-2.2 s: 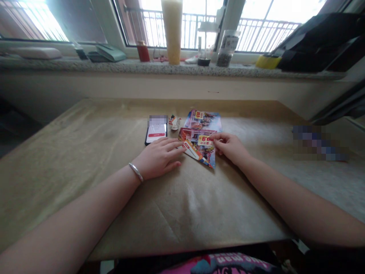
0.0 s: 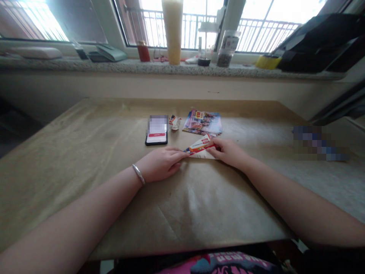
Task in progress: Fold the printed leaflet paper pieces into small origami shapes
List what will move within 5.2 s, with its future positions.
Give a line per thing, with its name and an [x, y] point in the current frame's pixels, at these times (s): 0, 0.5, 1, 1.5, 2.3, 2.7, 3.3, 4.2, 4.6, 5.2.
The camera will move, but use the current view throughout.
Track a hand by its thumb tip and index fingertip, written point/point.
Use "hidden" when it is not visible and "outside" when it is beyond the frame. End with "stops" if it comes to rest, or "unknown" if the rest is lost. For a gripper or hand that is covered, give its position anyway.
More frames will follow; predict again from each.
left hand: [180, 163]/[190, 156] [183, 163]/[191, 159] [183, 163]/[192, 157] [183, 166]/[194, 158] [182, 164]/[191, 159] [183, 163]/[191, 159] [185, 163]/[191, 160] [182, 161]/[189, 160] [179, 161]/[188, 160] [176, 161]/[185, 162]
right hand: [208, 150]/[208, 150] [208, 150]/[209, 152] [210, 149]/[212, 151] [199, 155]/[198, 153] [194, 154]/[198, 154] stops

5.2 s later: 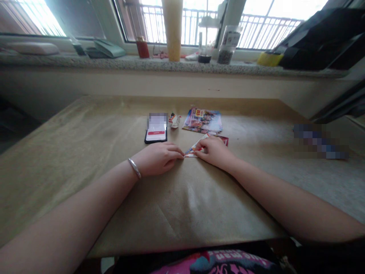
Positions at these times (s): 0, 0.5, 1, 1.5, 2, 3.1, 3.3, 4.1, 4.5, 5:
right hand: [194, 152]/[197, 152] [194, 152]/[198, 153] [195, 152]/[197, 150] [195, 156]/[190, 154] [194, 159]/[187, 158] [202, 157]/[192, 158] [203, 156]/[195, 158] [212, 152]/[204, 156] [215, 152]/[206, 156] [221, 151]/[211, 155]

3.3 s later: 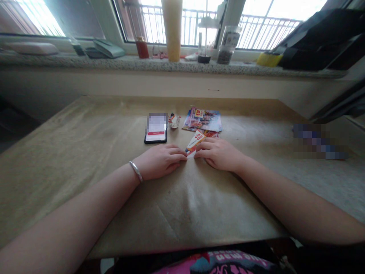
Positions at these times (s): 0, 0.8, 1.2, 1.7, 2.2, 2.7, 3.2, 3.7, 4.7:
creased colorful leaflet sheet: [198, 143] [200, 144] [200, 143] [201, 143] [201, 143] [202, 144] [202, 144] [202, 144] [194, 149]
left hand: [180, 163]/[188, 162] [178, 161]/[186, 163] [177, 162]/[185, 164] [176, 162]/[184, 164] [175, 163]/[183, 165] [172, 163]/[182, 166] [172, 163]/[181, 166] [172, 164]/[181, 166] [179, 163]/[188, 156]
right hand: [203, 156]/[195, 158] [212, 152]/[204, 156] [215, 152]/[205, 156] [220, 151]/[210, 155] [225, 149]/[214, 154] [229, 148]/[218, 154] [230, 147]/[219, 153] [230, 147]/[222, 153] [206, 151]/[200, 143]

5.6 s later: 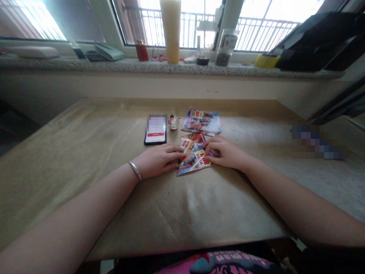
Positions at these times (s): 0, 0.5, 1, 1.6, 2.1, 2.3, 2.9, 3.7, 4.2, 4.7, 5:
creased colorful leaflet sheet: [193, 154] [192, 154] [191, 154] [189, 154] [189, 154] [189, 154] [191, 151] [192, 145] stops
left hand: [179, 164]/[187, 157] [180, 164]/[190, 159] [177, 158]/[187, 158] [173, 153]/[182, 151] [174, 157]/[181, 156] [176, 161]/[181, 161] [175, 157]/[178, 155] [175, 150]/[174, 139] [171, 150]/[174, 146] [170, 151]/[170, 151] [168, 148]/[171, 150]
right hand: [206, 158]/[206, 156] [203, 155]/[193, 146] [203, 156]/[190, 143] [203, 155]/[190, 152] [203, 169]/[197, 164] [206, 166]/[199, 165] [213, 156]/[209, 159] [200, 149]/[204, 145] [209, 150]/[206, 147] [213, 150]/[213, 152] [212, 153]/[211, 156]

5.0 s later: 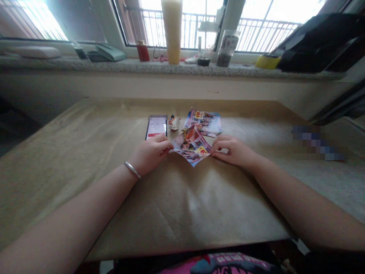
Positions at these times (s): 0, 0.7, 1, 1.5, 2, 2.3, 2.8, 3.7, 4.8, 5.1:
creased colorful leaflet sheet: [192, 147] [190, 150] [189, 149] [187, 151] [187, 148] [187, 148] [186, 150] [185, 144] stops
left hand: [169, 148]/[172, 150] [182, 168]/[186, 161] [183, 169]/[189, 162] [183, 170]/[185, 165] [179, 167]/[178, 165] [178, 165]/[177, 164] [182, 168]/[178, 165] [185, 160]/[180, 165] [178, 154]/[174, 157] [178, 153]/[172, 157]
right hand: [213, 154]/[212, 156] [206, 160]/[199, 162] [205, 159]/[201, 163] [202, 158]/[202, 163] [200, 162]/[198, 165] [199, 160]/[195, 162] [197, 161]/[195, 163] [199, 157]/[197, 159] [198, 155]/[194, 155] [198, 155]/[193, 154]

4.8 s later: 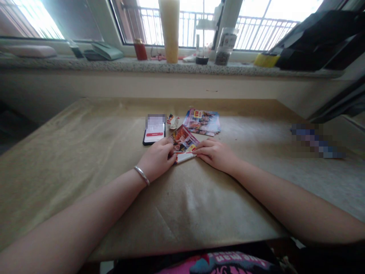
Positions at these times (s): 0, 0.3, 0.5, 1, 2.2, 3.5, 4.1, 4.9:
left hand: [176, 154]/[172, 158] [176, 153]/[171, 157] [176, 152]/[174, 152] [180, 159]/[181, 156] [181, 161]/[184, 153] [187, 167]/[191, 153] stops
right hand: [197, 156]/[192, 155] [197, 155]/[192, 154] [197, 156]/[193, 155] [199, 156]/[194, 155] [199, 156]/[194, 154] [202, 154]/[199, 156] [209, 152]/[206, 154] [207, 153]/[201, 156]

